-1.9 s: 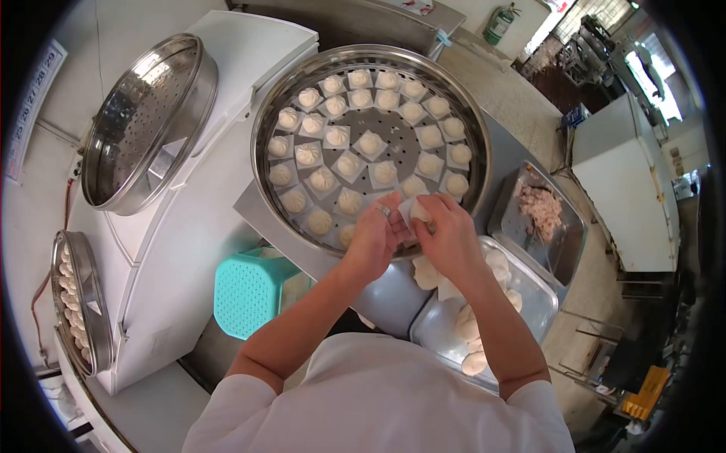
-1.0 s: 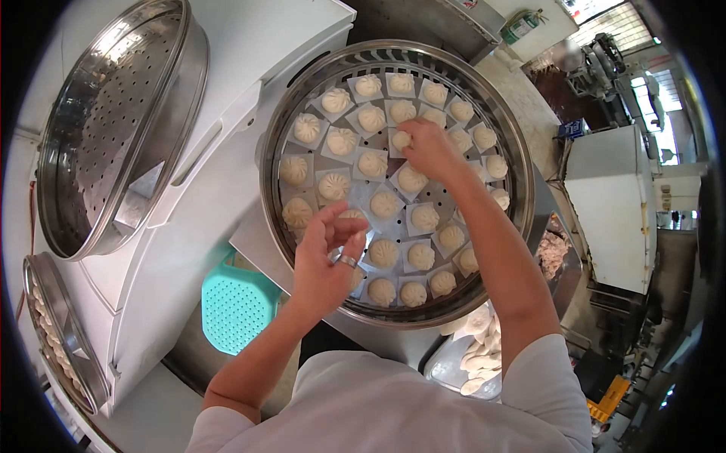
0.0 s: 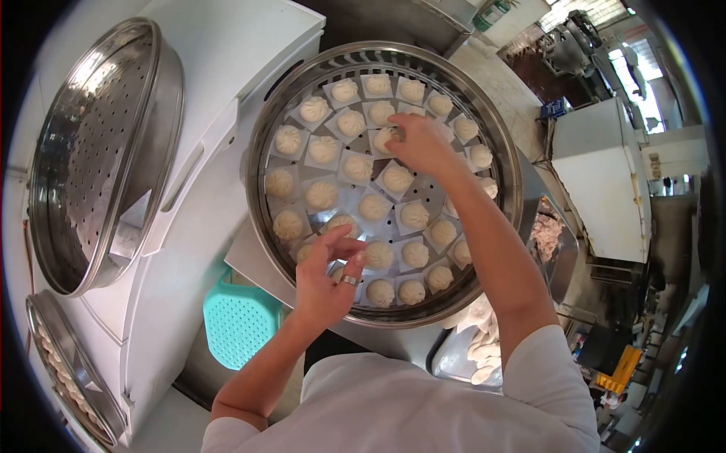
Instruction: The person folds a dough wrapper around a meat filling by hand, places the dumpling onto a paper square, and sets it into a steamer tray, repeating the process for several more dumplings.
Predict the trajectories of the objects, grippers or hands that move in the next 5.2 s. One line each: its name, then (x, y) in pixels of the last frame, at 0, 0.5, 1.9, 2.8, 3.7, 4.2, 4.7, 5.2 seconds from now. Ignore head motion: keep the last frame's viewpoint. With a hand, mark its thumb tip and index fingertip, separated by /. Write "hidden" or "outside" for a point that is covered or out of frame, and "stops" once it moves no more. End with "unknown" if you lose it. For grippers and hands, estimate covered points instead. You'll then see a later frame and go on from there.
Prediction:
round dough wrapper: hidden hidden (512, 358) (490, 389) (485, 390) (492, 384) (511, 379) (501, 354)
left hand: (357, 257)/(348, 228) (357, 255)/(348, 229) (511, 357)/(510, 351) (493, 387)/(482, 383) (491, 385)/(487, 379) (498, 382)/(491, 376) (512, 374)/(506, 368) (507, 358)/(503, 346)
right hand: (395, 141)/(395, 123) (442, 124)/(442, 119) (524, 379)/(524, 376) (503, 388)/(498, 386) (490, 399)/(486, 393) (509, 375)/(501, 377) (521, 385)/(520, 376) (565, 334)/(565, 330)

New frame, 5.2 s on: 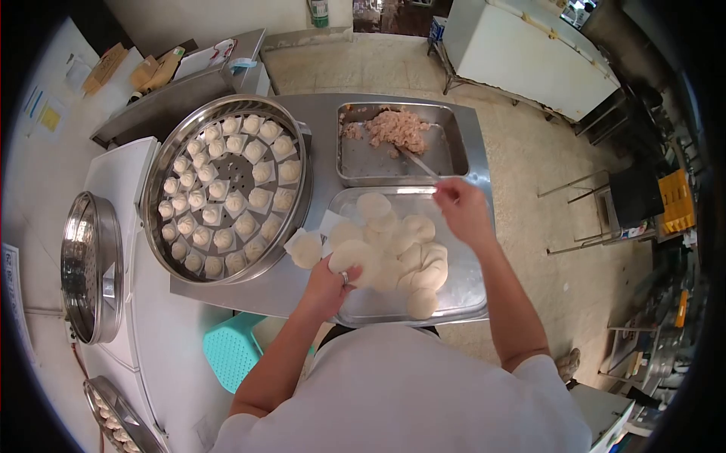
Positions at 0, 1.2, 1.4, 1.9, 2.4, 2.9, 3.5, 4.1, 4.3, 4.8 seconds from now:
round dough wrapper: (354, 263) (372, 249) (372, 243) (375, 249) (377, 250) (364, 243) (353, 226) (350, 183) (354, 179) (363, 174)
flat metal filling spatula: (419, 163) hidden hidden hidden hidden (395, 173) (387, 176) (378, 175) (379, 189) (395, 186)
portion of minced meat filling: hidden hidden hidden hidden hidden (370, 169) (365, 173) (351, 164) (353, 177) (363, 176)
left hand: (357, 262)/(359, 254) (360, 235)/(374, 238) (362, 228)/(376, 234) (365, 236)/(377, 238) (368, 238)/(378, 238) (353, 229)/(369, 233) (342, 212)/(359, 220) (328, 172)/(352, 167) (335, 169)/(354, 165) (347, 166)/(366, 160)
right hand: (437, 195)/(438, 190) (402, 148)/(397, 146) (395, 126)/(381, 116) (391, 133)/(376, 126) (389, 135)/(386, 135) (416, 156)/(401, 157) (415, 169)/(409, 170) (407, 179)/(392, 166) (416, 205)/(398, 184) (424, 203)/(410, 183)

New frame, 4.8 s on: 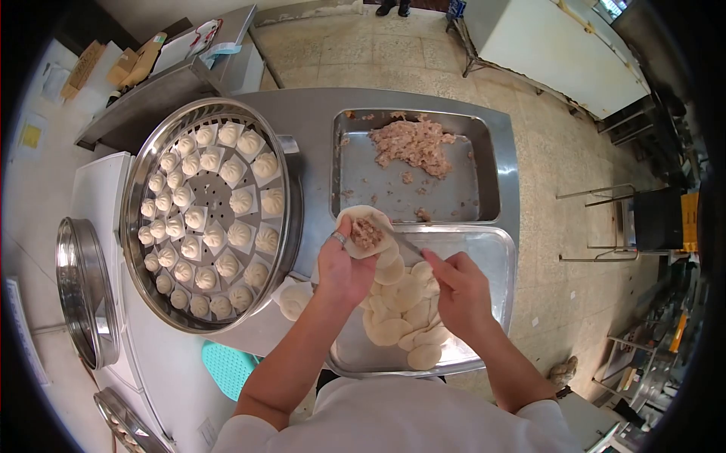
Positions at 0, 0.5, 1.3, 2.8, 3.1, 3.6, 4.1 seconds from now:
round dough wrapper: (364, 231) (372, 240) (339, 261) (342, 236) (337, 261) (306, 325) (296, 358)
flat metal filling spatula: (406, 245) (403, 241) (447, 205) (393, 248) (411, 227) (435, 199) (437, 202)
portion of minced meat filling: (364, 233) (371, 246) (340, 262) (343, 237) (338, 263) (307, 326) (296, 359)
left hand: (343, 219)/(368, 210) (354, 222)/(380, 220) (338, 258)/(346, 247) (323, 223)/(345, 216) (327, 252)/(336, 236) (294, 315)/(306, 303) (292, 357)/(309, 342)
right hand: (441, 278)/(426, 254) (455, 266)/(436, 246) (485, 208)/(474, 205) (439, 290)/(421, 263) (452, 286)/(439, 256) (452, 240)/(449, 232) (345, 369)/(339, 364)

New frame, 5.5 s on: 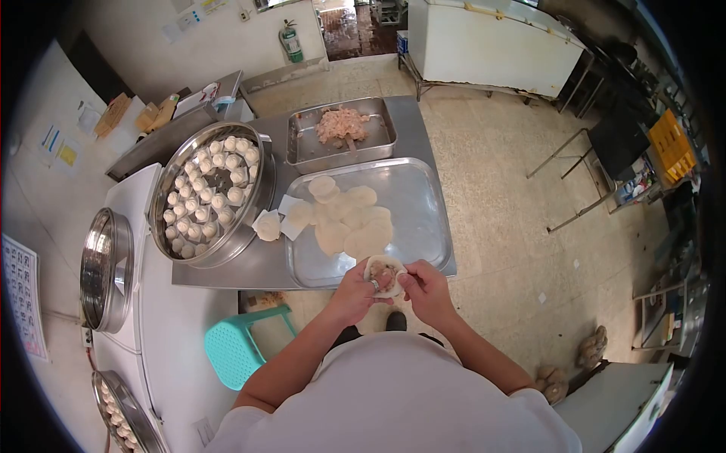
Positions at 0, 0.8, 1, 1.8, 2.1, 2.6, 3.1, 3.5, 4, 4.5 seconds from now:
round dough wrapper: (385, 275) (355, 265) (338, 263) (329, 251) (333, 251) (337, 255) (330, 240) (322, 241) (314, 244) (316, 245)
portion of minced meat filling: (385, 275) (353, 264) (336, 258) (328, 247) (330, 246) hidden hidden hidden hidden hidden
left hand: (388, 271)/(391, 263) (361, 268)/(364, 266) (345, 268)/(348, 266) (333, 250)/(343, 242) (339, 250)/(347, 249) (337, 262)/(344, 264) (317, 216)/(340, 234) (299, 218)/(328, 230) (293, 221)/(324, 236) (306, 219)/(323, 237)
right hand: (403, 274)/(399, 275) (371, 265)/(372, 263) (348, 257)/(350, 255) (342, 246)/(342, 243) (345, 246)/(347, 244) (345, 253)/(346, 250) (342, 244)/(344, 249) (328, 244)/(330, 238) (321, 247)/(322, 243) (319, 244)/(318, 240)

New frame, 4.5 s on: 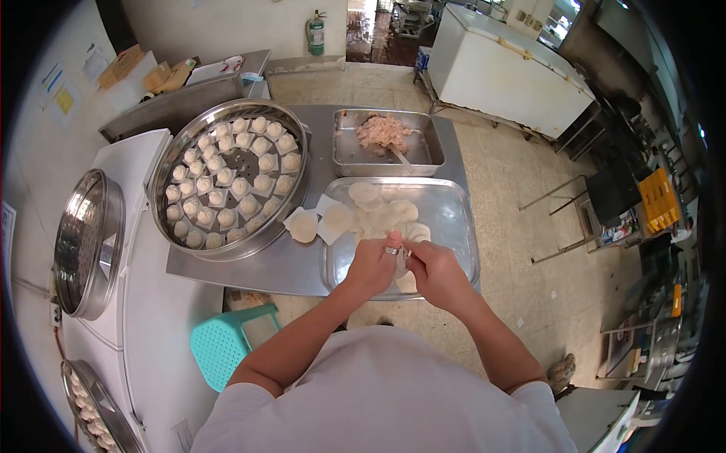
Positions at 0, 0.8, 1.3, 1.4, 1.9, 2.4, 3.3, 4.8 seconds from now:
round dough wrapper: (402, 260) (394, 252) (396, 243) (395, 242) (395, 245) (396, 252) (403, 265) (400, 271)
left hand: (401, 233)/(398, 251) (376, 211)/(397, 245) (371, 199)/(404, 234) (375, 194)/(404, 234) (367, 194)/(406, 239) (364, 197)/(413, 240) (374, 217)/(413, 258) (371, 222)/(408, 262)
right hand: (410, 261)/(408, 256) (413, 254)/(411, 250) (417, 246)/(412, 239) (415, 247)/(412, 241) (414, 249)/(416, 243) (412, 252)/(413, 245) (422, 259)/(423, 255) (421, 273)/(415, 266)

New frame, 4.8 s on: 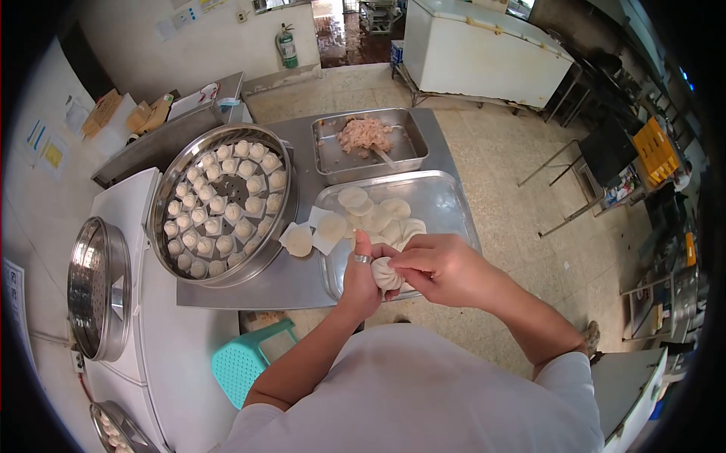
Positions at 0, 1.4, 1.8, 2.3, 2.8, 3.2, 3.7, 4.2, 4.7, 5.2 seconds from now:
round dough wrapper: (387, 273) (380, 260) (380, 262) (379, 267) (382, 269) (382, 269) (369, 260) (361, 256) (363, 258) (374, 269)
left hand: (351, 229)/(397, 262) (342, 220)/(387, 244) (348, 218)/(386, 246) (353, 216)/(392, 249) (353, 226)/(388, 257) (356, 227)/(391, 258) (345, 218)/(384, 246) (342, 212)/(375, 245) (343, 214)/(377, 247) (354, 222)/(389, 256)
right hand: (406, 272)/(399, 267) (384, 275)/(381, 242) (392, 267)/(385, 256) (388, 268)/(389, 264) (391, 267)/(392, 264) (389, 267)/(389, 262) (383, 257)/(378, 246) (370, 251)/(374, 248) (373, 253)/(371, 250) (380, 270)/(382, 262)

